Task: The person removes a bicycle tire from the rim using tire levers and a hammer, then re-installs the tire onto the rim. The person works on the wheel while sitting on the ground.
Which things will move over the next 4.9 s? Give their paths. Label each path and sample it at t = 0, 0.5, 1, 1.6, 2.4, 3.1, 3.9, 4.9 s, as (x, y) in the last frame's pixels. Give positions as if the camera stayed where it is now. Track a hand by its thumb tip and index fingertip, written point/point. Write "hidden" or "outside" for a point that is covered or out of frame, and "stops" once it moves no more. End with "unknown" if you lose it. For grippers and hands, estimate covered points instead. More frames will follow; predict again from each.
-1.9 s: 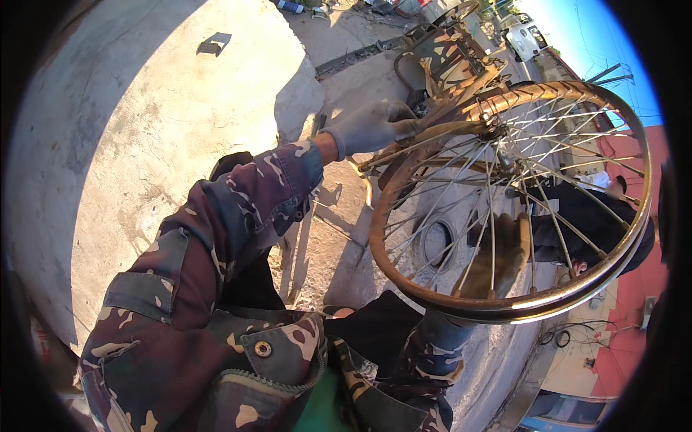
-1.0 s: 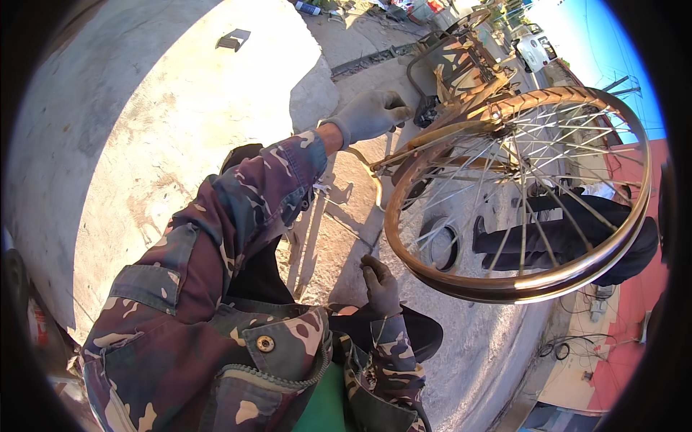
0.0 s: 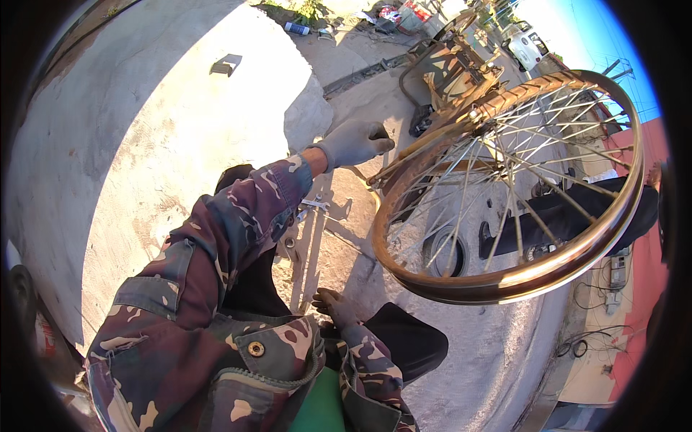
left hand: (390, 145)/(383, 144) (396, 164)/(392, 170) (393, 178)/(399, 175) (388, 183)/(395, 178) (381, 190)/(388, 187) (372, 193)/(377, 192) (333, 220)/(328, 221) (290, 244)/(286, 236)
right hand: (323, 291)/(317, 290) (319, 288)/(314, 285) (316, 284)/(311, 280) (315, 282)/(310, 278) (314, 281)/(308, 278) (313, 281)/(308, 279) (301, 309)/(301, 300) (312, 317)/(305, 308)

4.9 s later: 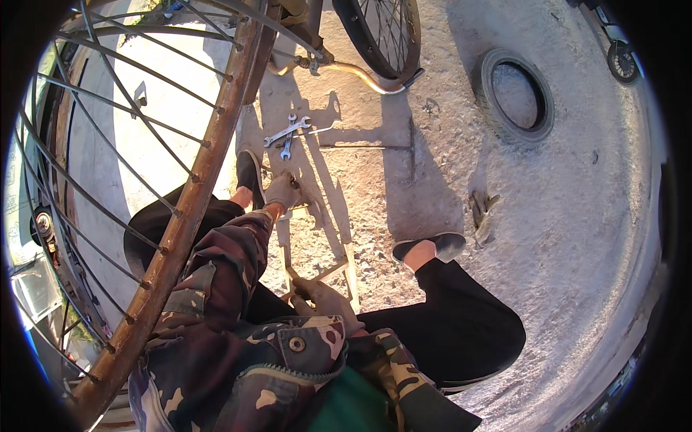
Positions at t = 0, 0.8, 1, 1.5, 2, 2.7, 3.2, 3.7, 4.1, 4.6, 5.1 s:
small round spoke wrench: (294, 185) (321, 201) (312, 227) (290, 295) (291, 285) (295, 286) (295, 284) (299, 281) (298, 285) (302, 266) (309, 203)
left hand: (299, 187)/(292, 180) (331, 187)/(332, 175) (294, 237)/(323, 215) (305, 270)/(318, 264) (302, 262)/(313, 256) (309, 262)/(321, 252) (312, 258)/(323, 248) (311, 255)/(323, 245) (309, 256)/(321, 247) (311, 239)/(321, 231) (315, 201)/(320, 199)
right hand: (297, 298)/(298, 282) (287, 281)/(292, 262) (295, 272)/(302, 256) (303, 266)/(313, 254) (304, 262)/(313, 248) (305, 260)/(314, 247) (306, 256)/(314, 245) (304, 255)/(311, 245) (302, 255)/(309, 246) (295, 262)/(303, 248) (290, 284)/(296, 267)

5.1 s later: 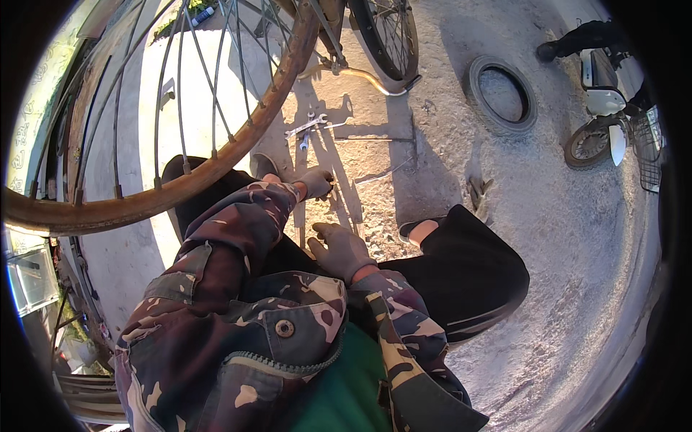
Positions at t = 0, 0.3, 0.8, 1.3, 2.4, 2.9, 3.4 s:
claw hammer: hidden hidden (319, 205) (344, 198) (471, 146) (449, 193) (456, 197)
small round spoke wrench: (330, 181) (342, 181) (362, 165) (362, 165) (362, 165) (362, 165) hidden
left hand: (334, 186)/(337, 186) (341, 186)/(344, 182) (316, 198)/(313, 194) (347, 203)/(343, 192) (445, 195)/(448, 193) (444, 204)/(447, 210) (469, 204)/(459, 212)
right hand: (314, 241)/(319, 229) (321, 237)/(323, 225) (327, 226)/(329, 216) (309, 242)/(309, 222) (402, 256)/(388, 235) (481, 210)/(471, 195) (541, 245)/(523, 235)

